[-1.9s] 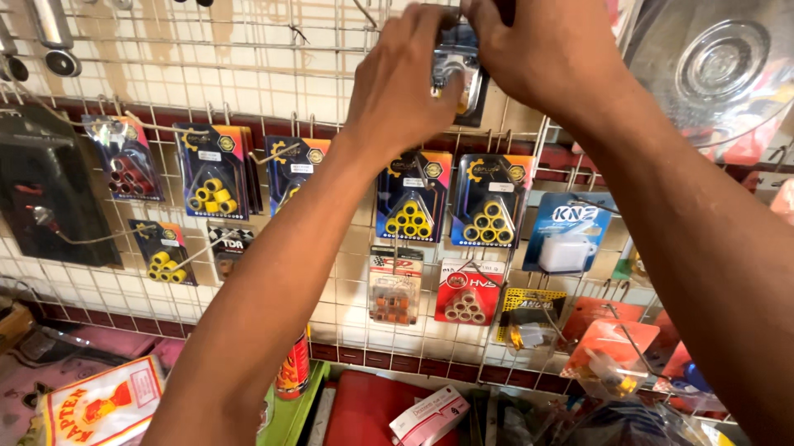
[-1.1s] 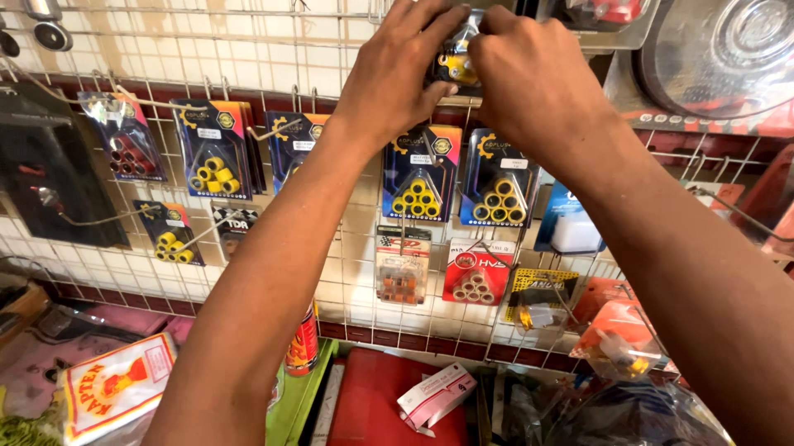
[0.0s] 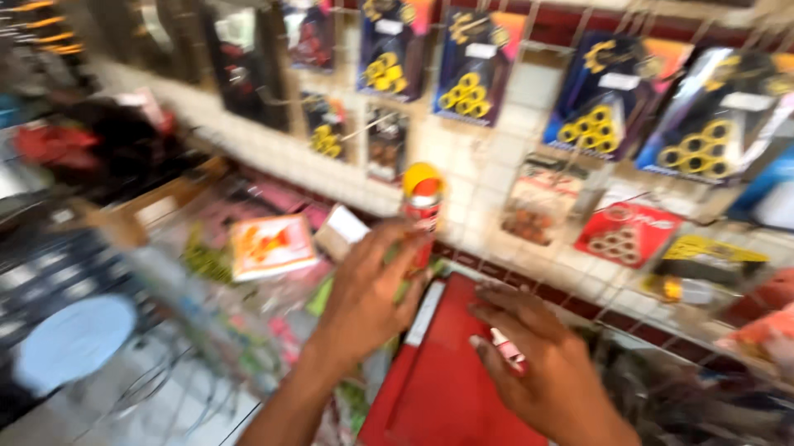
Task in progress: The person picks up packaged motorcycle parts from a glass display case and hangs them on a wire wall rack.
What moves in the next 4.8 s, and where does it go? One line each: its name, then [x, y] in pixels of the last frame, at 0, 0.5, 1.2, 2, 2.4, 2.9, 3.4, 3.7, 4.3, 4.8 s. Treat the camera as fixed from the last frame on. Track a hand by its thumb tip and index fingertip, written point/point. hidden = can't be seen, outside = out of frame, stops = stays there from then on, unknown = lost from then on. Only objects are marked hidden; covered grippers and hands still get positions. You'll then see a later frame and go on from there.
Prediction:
left hand: [426, 278]/[427, 238] outside outside unknown
right hand: [482, 347]/[477, 310] outside outside unknown

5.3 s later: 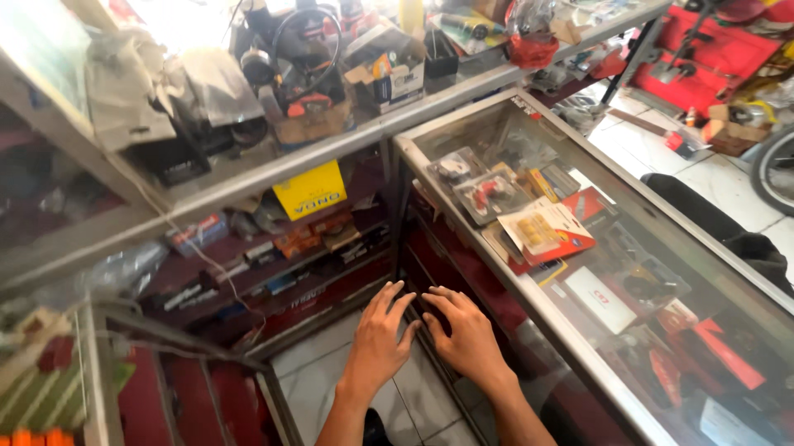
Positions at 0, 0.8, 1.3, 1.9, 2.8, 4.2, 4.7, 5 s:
grey blister pack with white metal part: [455, 166] [455, 166] [455, 166] [457, 161] [411, 186] outside outside outside
left hand: [416, 324]/[410, 294] [388, 226]/[389, 202] [425, 149]/[428, 134] [448, 154]/[445, 131] [401, 178]/[411, 163] outside outside outside
right hand: [428, 317]/[426, 297] [398, 222]/[403, 202] [414, 185]/[427, 161] [401, 181]/[431, 162] [391, 202]/[417, 191] outside outside outside

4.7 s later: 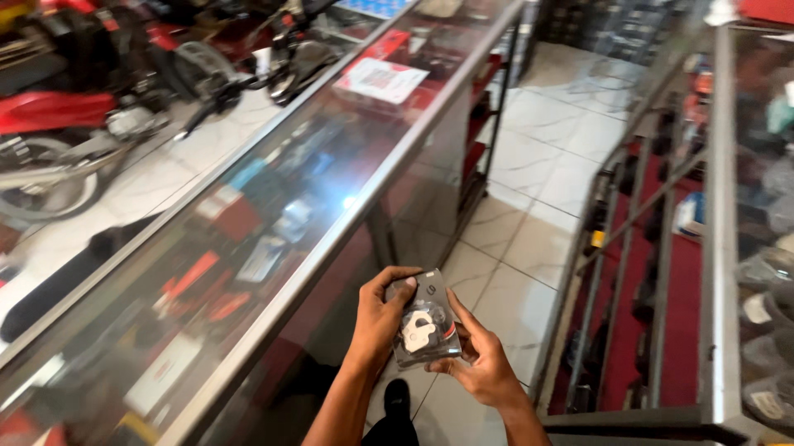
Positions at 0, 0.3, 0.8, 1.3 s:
grey blister pack with white metal part: [424, 322] [460, 265] [479, 206] [523, 205]
left hand: [414, 281]/[422, 275] [449, 234]/[460, 223] [482, 176]/[480, 182] [530, 182]/[527, 184]
right hand: [426, 367]/[449, 291] [457, 298]/[480, 251] [489, 232]/[486, 218] [532, 200]/[533, 198]

